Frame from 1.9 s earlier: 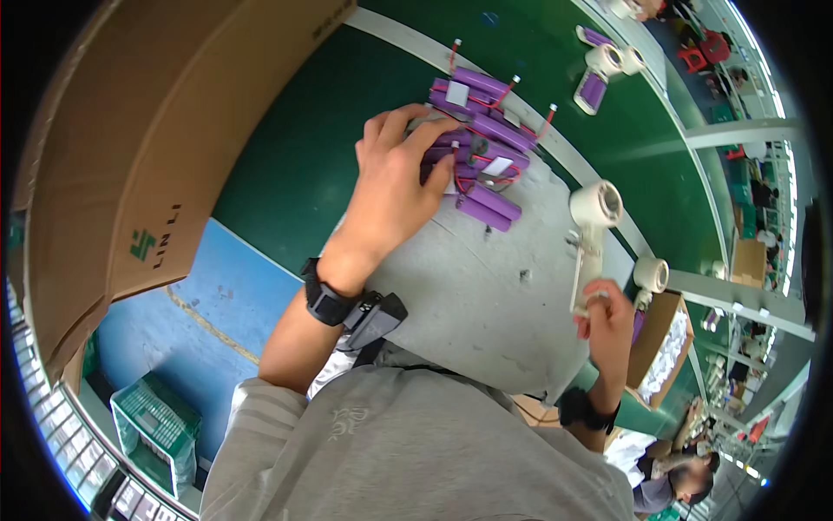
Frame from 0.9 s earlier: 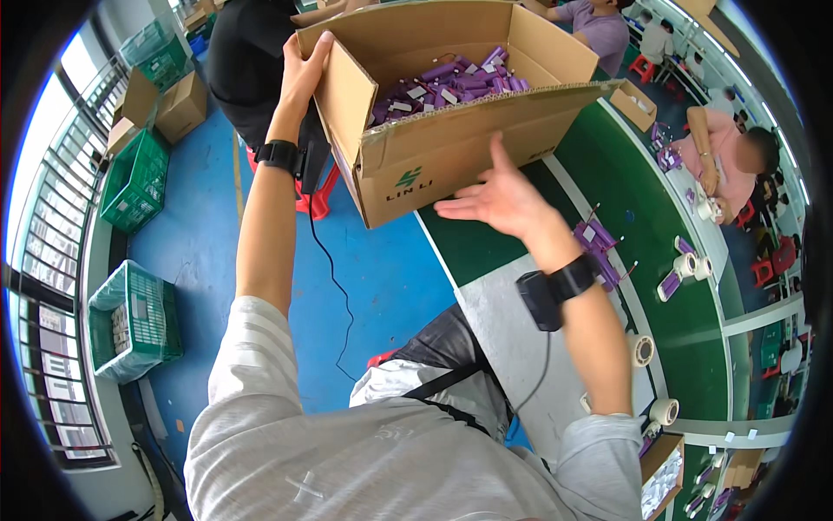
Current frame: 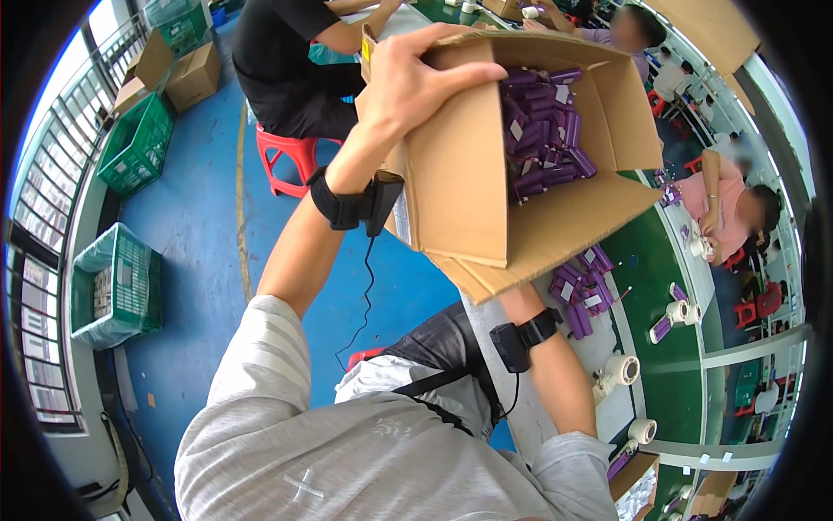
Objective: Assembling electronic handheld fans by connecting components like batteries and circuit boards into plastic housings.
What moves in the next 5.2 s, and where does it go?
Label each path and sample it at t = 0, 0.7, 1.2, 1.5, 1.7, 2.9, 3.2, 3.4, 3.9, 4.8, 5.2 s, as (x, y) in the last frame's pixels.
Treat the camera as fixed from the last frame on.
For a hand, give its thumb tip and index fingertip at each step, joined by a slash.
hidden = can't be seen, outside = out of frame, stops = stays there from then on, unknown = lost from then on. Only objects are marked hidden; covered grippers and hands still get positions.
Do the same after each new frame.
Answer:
large cardboard box of batteries: (508, 156) (524, 205) (525, 200) (501, 176) (486, 146) (473, 136) stops
purple battery pack: (577, 320) (577, 320) (577, 320) (577, 320) (577, 320) (577, 320) (577, 320) (580, 303) (621, 352) (621, 384) (617, 381)
left hand: (498, 74)/(467, 41) (545, 216)/(532, 132) (552, 227)/(543, 170) (517, 161)/(492, 109) (488, 134)/(462, 84) (411, 204)/(368, 177) (550, 306)/(578, 295) (559, 301)/(580, 297) (610, 361)/(633, 346) (579, 361)/(591, 353) (576, 368)/(589, 359)
right hand: (509, 209)/(472, 201) (587, 267)/(561, 247) (583, 247)/(555, 229) (553, 213)/(525, 200) (530, 177)/(503, 170) (643, 308)/(652, 297) (592, 363)/(628, 344) (591, 358)/(633, 343) (583, 379)/(614, 356) (622, 384)/(628, 377) (632, 379)/(633, 379)

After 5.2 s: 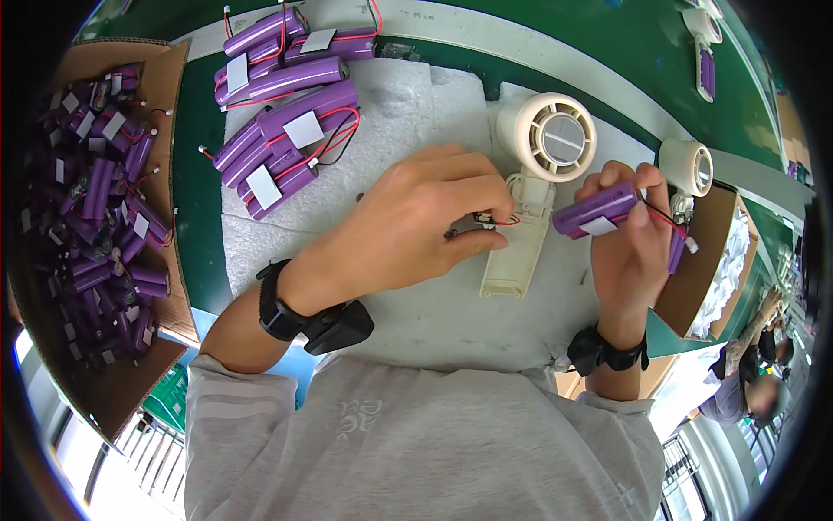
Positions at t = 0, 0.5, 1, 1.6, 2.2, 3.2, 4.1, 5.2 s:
purple battery pack: (596, 211) (553, 254) (545, 258) (541, 261) (546, 258) (569, 243) hidden (524, 273)
small green circuit board: (479, 221) (501, 216) (510, 216) (489, 222) (481, 210) (484, 203) (494, 197) (521, 200)
left hand: (492, 244)/(497, 219) (510, 241)/(510, 214) (499, 237)/(513, 220) (483, 236)/(506, 230) (481, 225)/(494, 219) (502, 224)/(503, 218) (476, 232)/(519, 191) (482, 216)/(524, 179)
right hand: (630, 206)/(636, 167) (526, 226)/(530, 208) (529, 233)/(527, 216) (513, 236)/(515, 228) (549, 233)/(533, 215) (527, 237)/(535, 215) (517, 237)/(523, 218) (511, 222)/(535, 182)

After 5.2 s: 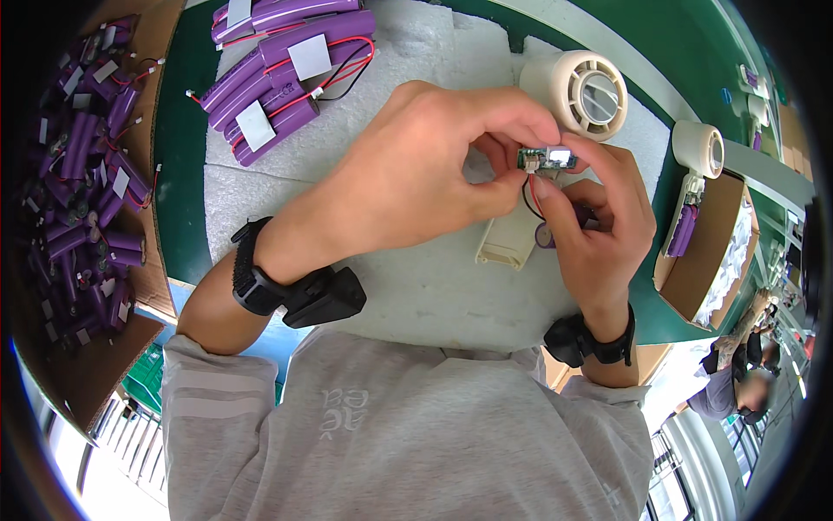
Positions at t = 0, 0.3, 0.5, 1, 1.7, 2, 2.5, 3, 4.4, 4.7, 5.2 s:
cream handheld fan with open housing: (552, 146) (552, 146) (552, 146) (552, 146) (552, 146) (552, 146) (552, 146) (548, 156) (555, 174) (562, 181) (563, 189)
purple battery pack: (560, 231) (559, 229) (560, 228) (561, 226) (567, 242) (562, 236) (567, 231) (566, 243) (580, 241) stops
small green circuit board: (547, 159) (550, 161) (555, 163) (558, 165) (545, 174) (542, 173) (537, 171) (547, 187) (554, 198) (558, 205) (558, 215)
left hand: (503, 173)/(552, 135) (505, 169)/(546, 146) (510, 168)/(549, 149) (509, 169)/(545, 151) (513, 188)/(554, 150) (512, 184)/(548, 149) (513, 187)/(538, 152) (513, 185)/(555, 177) (523, 192)/(560, 175) (528, 195)/(565, 181) (528, 200)/(562, 193)
right hand: (533, 183)/(562, 141) (536, 182)/(569, 138) (535, 182)/(565, 134) (536, 178)/(562, 134) (552, 189)/(563, 164) (548, 187)/(559, 163) (557, 183)/(566, 163) (540, 207)/(559, 181) (572, 196)/(579, 160) (573, 209)/(585, 169) (572, 218)/(586, 182)

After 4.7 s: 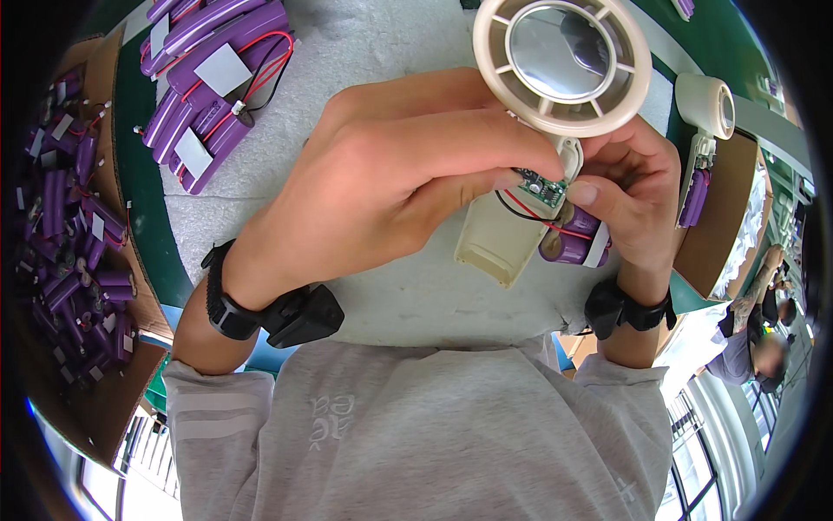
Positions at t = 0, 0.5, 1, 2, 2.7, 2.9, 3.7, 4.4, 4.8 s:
cream handheld fan with open housing: (547, 154) (549, 164) (548, 161) (508, 122) (504, 90) (489, 100) (489, 100) (478, 100) (482, 102)
purple battery pack: (575, 238) (575, 238) (575, 238) (559, 228) (575, 169) (561, 173) (562, 170) (555, 167) (574, 175)
small green circuit board: (540, 188) (541, 200) (539, 197) (515, 157) (496, 125) (486, 138) (487, 128) (479, 123) (482, 119)
white adhesive backing paper: (597, 245) (597, 245) (597, 245) (575, 248) (591, 174) (573, 178) (569, 172) (569, 159) (594, 177)
left hand: (502, 178)/(545, 158) (503, 185)/(542, 174) (504, 182)/(544, 171) (481, 153)/(520, 138) (455, 144)/(515, 115) (451, 150)/(508, 123) (448, 148)/(501, 119) (443, 140)/(492, 109) (450, 144)/(496, 110)
right hand: (562, 187)/(574, 138) (562, 198)/(576, 154) (560, 193)/(574, 147) (534, 217)/(536, 108) (589, 196)/(608, 173) (568, 209)/(588, 192) (571, 198)/(582, 190) (571, 200)/(573, 193) (616, 198)/(619, 189)

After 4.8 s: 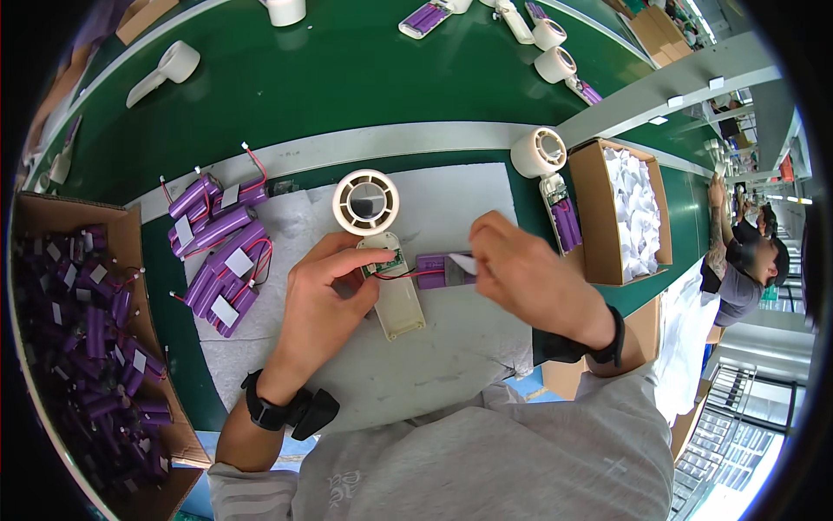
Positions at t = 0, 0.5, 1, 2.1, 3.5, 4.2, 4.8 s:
cream handheld fan with open housing: (380, 250) (380, 249) (357, 244) (337, 271) (331, 260) (327, 263) (336, 255)
purple battery pack: (445, 270) (445, 270) (445, 270) (449, 305) (395, 331) (393, 309) (369, 301)
left hand: (372, 281)/(388, 253) (376, 282)/(396, 254) (382, 273)/(404, 246) (379, 268)/(394, 238) (381, 271)/(394, 245) stops
right hand: (490, 266)/(485, 260) (651, 210)/(650, 196) (545, 39)/(544, 34) (455, 321)/(427, 269) (442, 349)/(392, 312) (437, 324)/(410, 292) (420, 325)/(414, 289)

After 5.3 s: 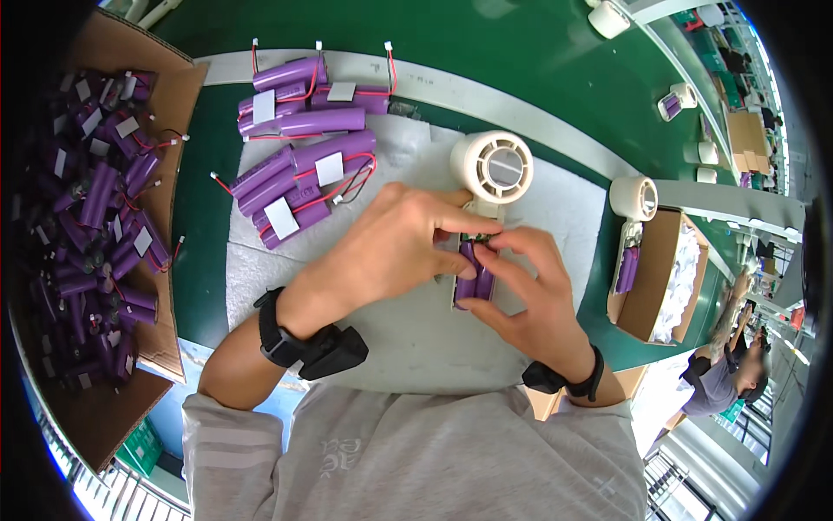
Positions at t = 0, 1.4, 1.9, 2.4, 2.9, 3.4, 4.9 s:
cream handheld fan with open housing: (485, 212) (622, 19) stops
purple battery pack: (475, 271) hidden outside stops
cream handheld fan housing: (607, 18) (607, 18) (511, 41) (579, 19) stops
purple battery pack: (351, 98) (351, 98) (351, 98) (351, 98) (479, 82) (469, 205) (411, 179)
left hand: (463, 267)/(498, 224) (481, 197)/(494, 151) (478, 205)/(490, 154) (491, 215)/(478, 206) (507, 196)/(473, 189) (501, 243)/(493, 207) (437, 162)/(445, 151)
right hand: (472, 310)/(482, 254) outside (499, 61)/(508, 20) (420, 27)/(429, 14) (574, 47)/(548, 48) (623, 197)/(631, 163) outside

